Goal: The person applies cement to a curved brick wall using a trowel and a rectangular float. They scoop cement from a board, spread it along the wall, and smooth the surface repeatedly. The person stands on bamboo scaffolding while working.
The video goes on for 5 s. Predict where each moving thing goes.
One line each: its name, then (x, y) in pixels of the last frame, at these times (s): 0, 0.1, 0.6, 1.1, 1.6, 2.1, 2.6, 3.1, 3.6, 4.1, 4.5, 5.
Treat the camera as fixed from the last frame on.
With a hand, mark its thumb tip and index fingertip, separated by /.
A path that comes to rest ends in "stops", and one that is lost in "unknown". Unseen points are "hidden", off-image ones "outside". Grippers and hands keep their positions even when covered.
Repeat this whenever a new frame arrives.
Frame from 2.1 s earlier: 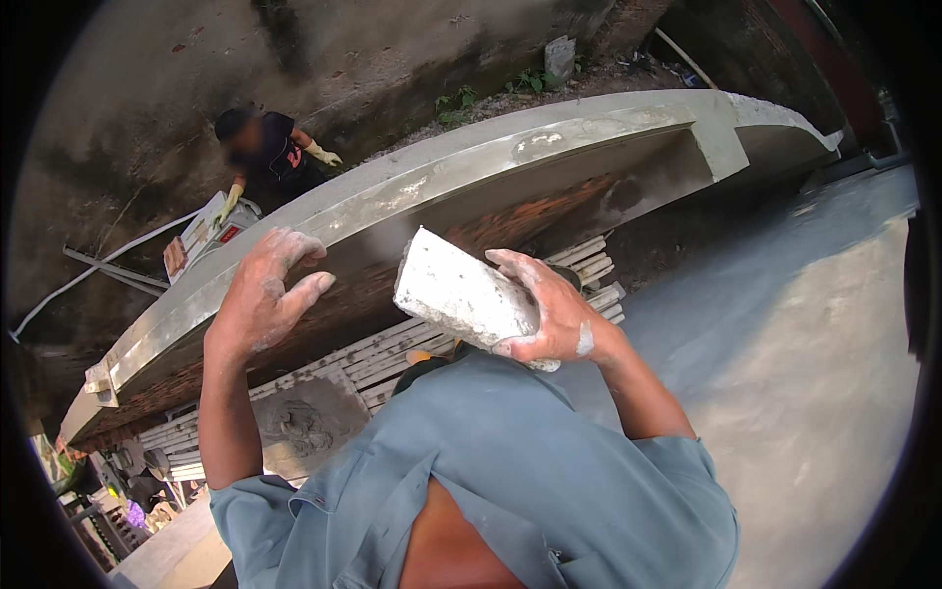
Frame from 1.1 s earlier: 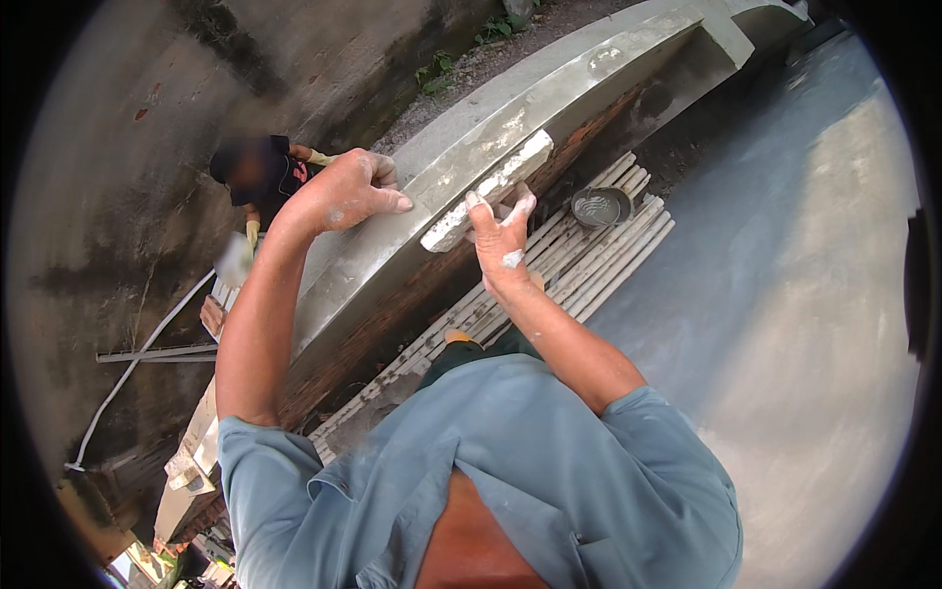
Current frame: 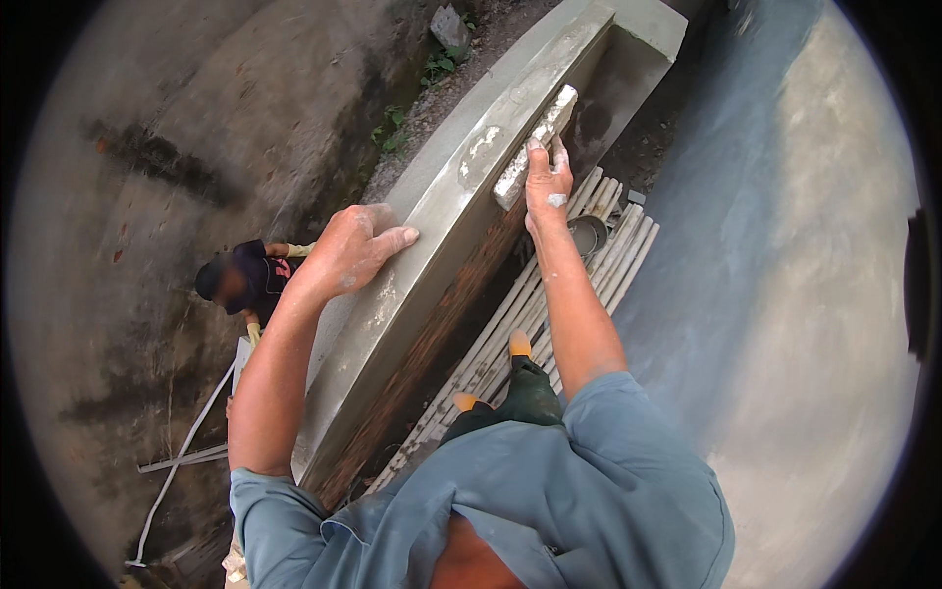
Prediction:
white rectangular foam float: (534, 146) (529, 146) (577, 78) (585, 64) (581, 69) (579, 87) (547, 119) (516, 156) (583, 73) (569, 98) (574, 101) (584, 82)
left hand: (418, 234)/(394, 239) (433, 212)/(406, 220) (436, 213)/(413, 212) (443, 208)/(409, 215) (443, 210)/(411, 216) (441, 209)/(409, 214) (439, 213)/(412, 212) (440, 207)/(418, 206) (444, 208)/(420, 205) (443, 209)/(415, 212) (439, 216)/(410, 214) (441, 215)/(408, 223)
right hand: (536, 136)/(552, 128) (533, 134)/(553, 128) (577, 69)/(588, 74) (593, 42)/(591, 52) (588, 51)/(583, 69) (580, 68)/(579, 80) (550, 106)/(570, 105) (506, 161)/(544, 137) (576, 68)/(591, 71) (564, 96)/(577, 97) (577, 87)/(579, 91) (587, 69)/(587, 77)

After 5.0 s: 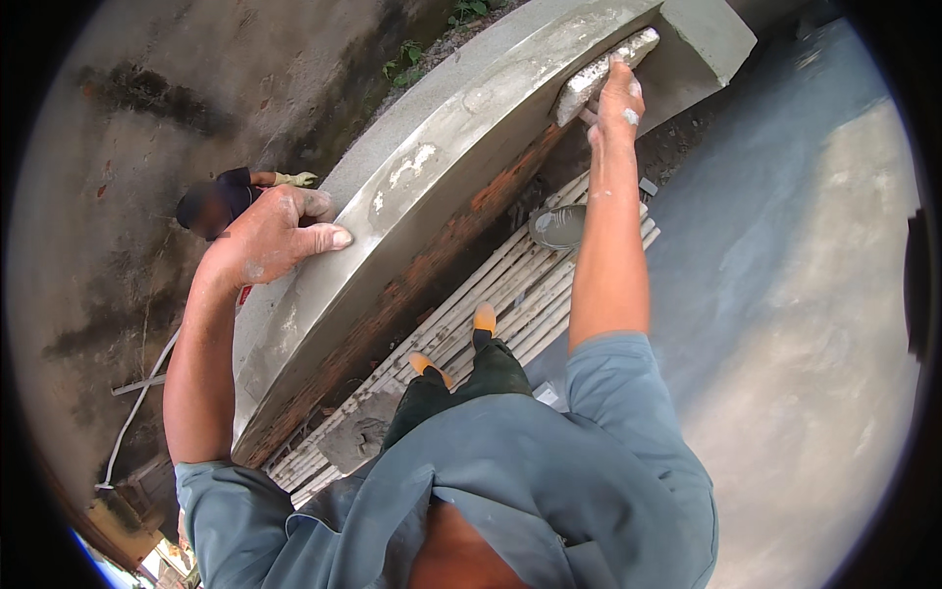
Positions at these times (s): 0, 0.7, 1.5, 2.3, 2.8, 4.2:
white rectangular foam float: (603, 75) (579, 111) (497, 179) (435, 218) (435, 255) (484, 342)
left hand: (354, 247)/(327, 240) (362, 241)/(339, 232) (371, 237)/(353, 207) (388, 207)/(368, 185) (382, 196)/(345, 179) (170, 459)/(173, 439)
right hand: (609, 62)/(610, 68) (593, 83)/(587, 96) (489, 169)/(531, 155) (387, 239)/(480, 196) (397, 278)/(479, 235) (472, 352)/(505, 331)

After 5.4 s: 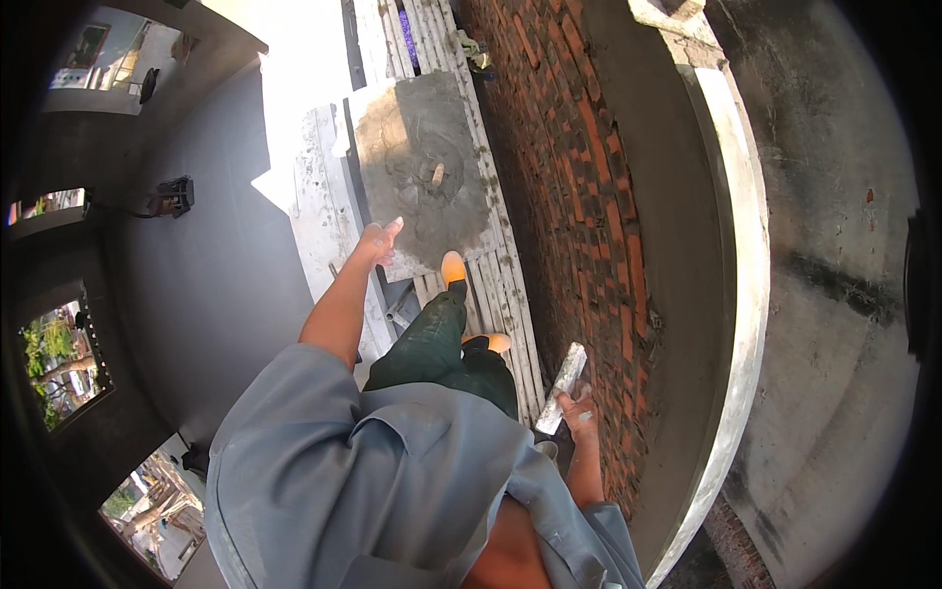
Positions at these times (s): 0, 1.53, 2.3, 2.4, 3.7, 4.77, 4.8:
white rectangular foam float: (561, 387) (526, 312) (512, 270) (507, 254) (599, 361) (548, 461) (549, 460)
pointed steel trowel with wooden handle: (436, 177) (414, 208) (419, 196) (420, 188) (584, 342) (678, 292) (678, 286)
left hand: (401, 220)/(390, 234) (415, 237)/(406, 243) (408, 234)/(414, 246) (406, 235)/(413, 244) (470, 343)/(481, 316) (614, 261)/(611, 226) (611, 256)/(609, 221)
right hand: (556, 394)/(577, 384) (520, 321)/(534, 305) (520, 273)/(516, 266) (524, 256)/(515, 249) (630, 391)/(599, 348) (554, 497)/(554, 463) (554, 497)/(554, 463)

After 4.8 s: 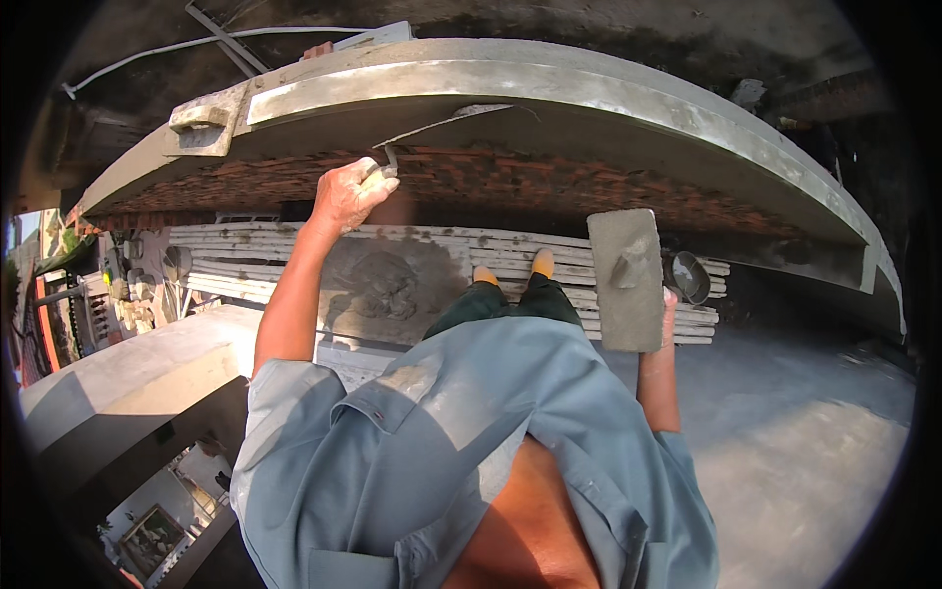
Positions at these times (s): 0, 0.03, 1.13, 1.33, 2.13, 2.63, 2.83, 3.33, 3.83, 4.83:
white rectangular foam float: (627, 280) (627, 279) (628, 279) (632, 285) (629, 261) (610, 288) (619, 298) (643, 294) (661, 267) (669, 259)
pointed steel trowel with wooden handle: (427, 130) (418, 131) (410, 123) (394, 114) (544, 213) (541, 192) (529, 151) (568, 134) (555, 168) (611, 277)
left hand: (397, 183)/(376, 179) (391, 186)/(369, 181) (367, 171)/(338, 162) (357, 172)/(329, 164) (477, 248)/(470, 221) (488, 212)/(487, 190) (487, 190)/(469, 174) (523, 181)/(498, 171) (501, 216)/(489, 191) (553, 289)/(553, 259)
right hand: (667, 290)/(636, 274) (667, 290)/(637, 274) (667, 298)/(637, 274) (666, 306)/(640, 281) (667, 289)/(635, 255) (647, 306)/(613, 283) (652, 315)/(624, 296) (677, 314)/(649, 291) (696, 297)/(669, 263) (709, 293)/(675, 252)

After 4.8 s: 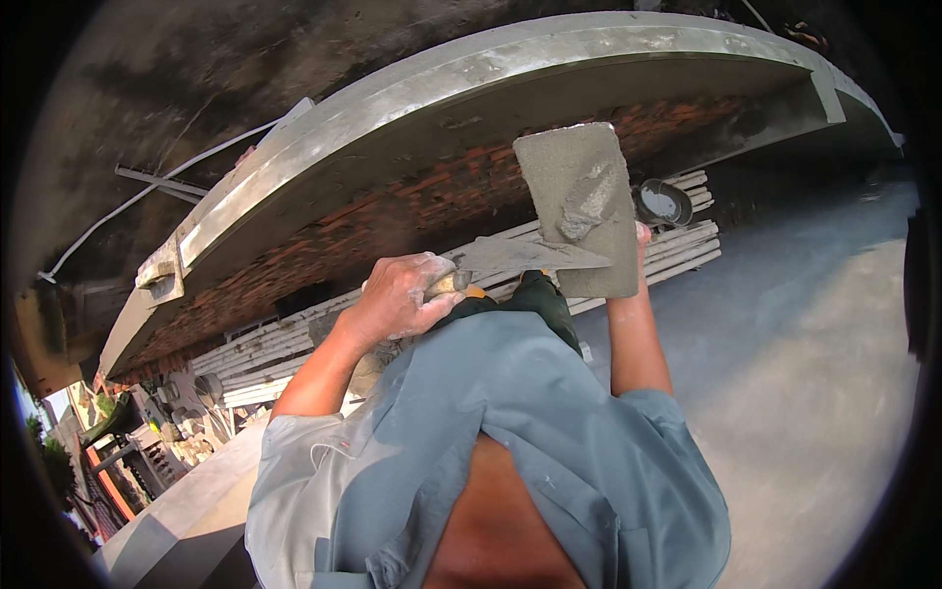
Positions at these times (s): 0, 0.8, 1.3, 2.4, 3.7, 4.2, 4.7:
white rectangular foam float: (580, 209) (639, 251) (645, 259) (624, 251) (643, 260) (666, 247) (669, 216)
pointed steel trowel with wooden handle: (508, 261) (507, 117) (450, 162) (357, 168) (567, 87) (553, 80) (588, 248)
left hand: (452, 298)/(443, 271) (502, 170)/(479, 179) (439, 209)/(416, 211) (344, 229)/(322, 232) (536, 145)/(511, 135) (530, 137)/(505, 138) (532, 271)/(530, 241)
right hand: (634, 221)/(589, 198) (680, 267)/(649, 250) (683, 279)/(655, 258) (666, 272)/(638, 250) (680, 286)/(650, 259) (700, 276)/(673, 245) (710, 254)/(677, 213)

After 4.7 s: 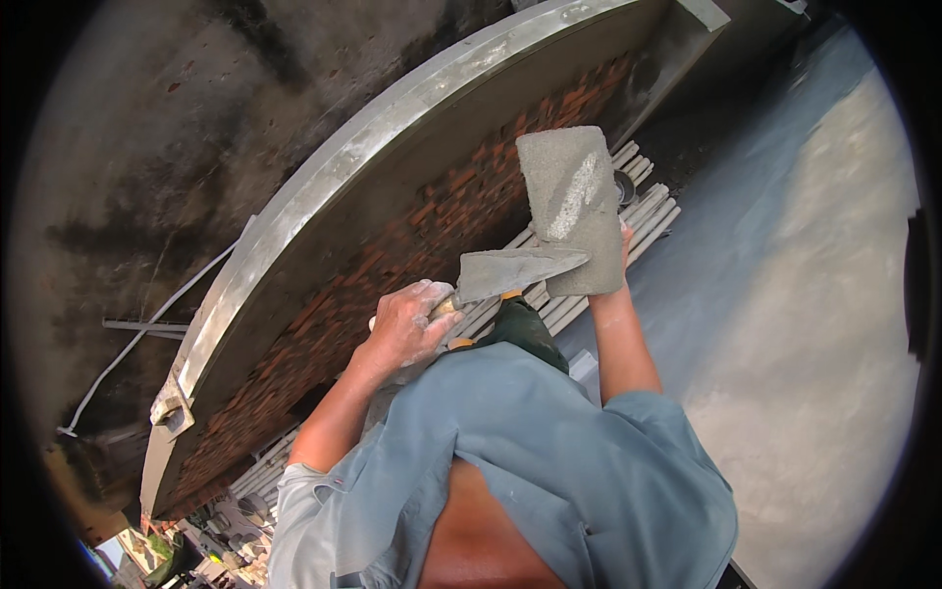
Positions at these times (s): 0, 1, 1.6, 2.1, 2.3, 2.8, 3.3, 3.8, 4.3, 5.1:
white rectangular foam float: (573, 209) (548, 225) (490, 292) (488, 316) (492, 314) (503, 314) (492, 310) (491, 289) (580, 212) (603, 161)
pointed steel trowel with wooden handle: (500, 274) (413, 263) (412, 400) (437, 422) (436, 423) (424, 404) (413, 410) (409, 410) (451, 289) (561, 183)
left hand: (456, 314)/(447, 289) (422, 308)/(413, 310) (438, 403)/(450, 410) (454, 420)/(467, 421) (452, 420)/(464, 422) (434, 398)/(444, 395) (430, 412)/(439, 402) (435, 424)/(446, 418) (449, 342)/(458, 353) (539, 218)/(530, 205)
right hand: (626, 225)/(582, 202) (557, 216)/(539, 226) (482, 287)/(489, 284) (477, 315)/(487, 307) (482, 314)/(491, 305) (495, 313)/(502, 308) (479, 307)/(493, 302) (483, 284)/(493, 278) (589, 197)/(579, 214) (638, 167)/(607, 147)

